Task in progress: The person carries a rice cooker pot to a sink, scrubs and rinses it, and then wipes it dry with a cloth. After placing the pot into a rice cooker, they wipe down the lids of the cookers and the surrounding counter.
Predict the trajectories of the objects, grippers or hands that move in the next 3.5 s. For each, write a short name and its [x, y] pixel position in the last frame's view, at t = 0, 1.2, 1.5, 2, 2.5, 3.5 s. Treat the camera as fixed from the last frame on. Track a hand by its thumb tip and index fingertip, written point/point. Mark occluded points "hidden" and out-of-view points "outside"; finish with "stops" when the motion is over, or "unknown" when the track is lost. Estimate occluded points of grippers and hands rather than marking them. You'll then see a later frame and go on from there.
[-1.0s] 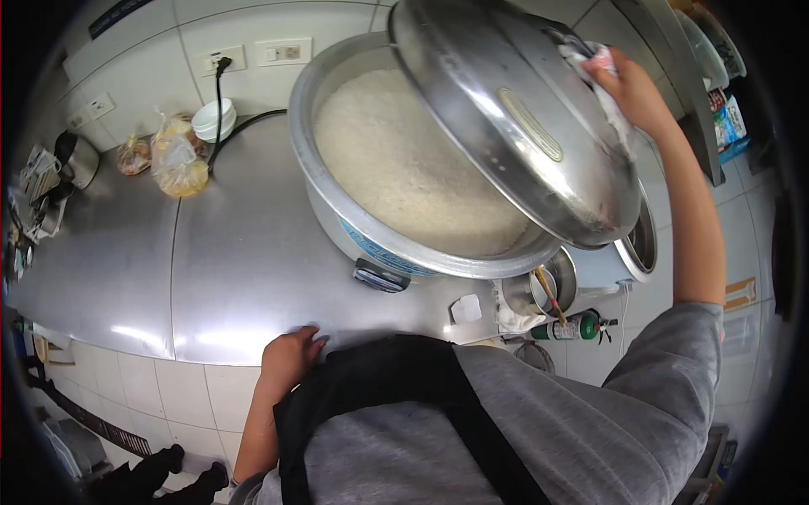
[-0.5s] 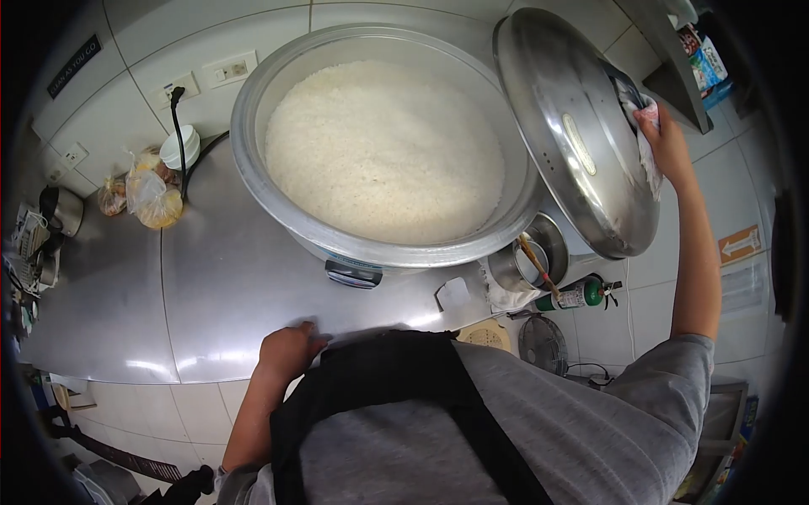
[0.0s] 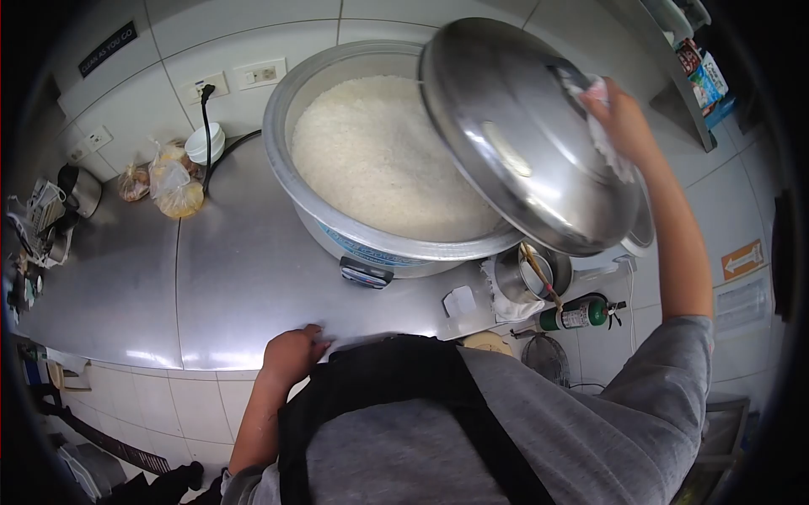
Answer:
large steel rice cooker lid: [531, 134] [413, 131] [413, 131] [413, 131] [413, 131] hidden
white cloth with pink markings: [602, 124] [564, 172] [451, 348] [296, 275] [280, 238] [66, 319]
left hand: [328, 346]/[317, 333] [352, 427]/[333, 419] [355, 460]/[348, 455] outside outside/[245, 504] [132, 452]/[133, 450]
right hand: [583, 95]/[597, 89] [613, 148]/[579, 140] [470, 326]/[457, 319] [276, 278]/[274, 250] [260, 237]/[260, 216] [64, 334]/[58, 317]

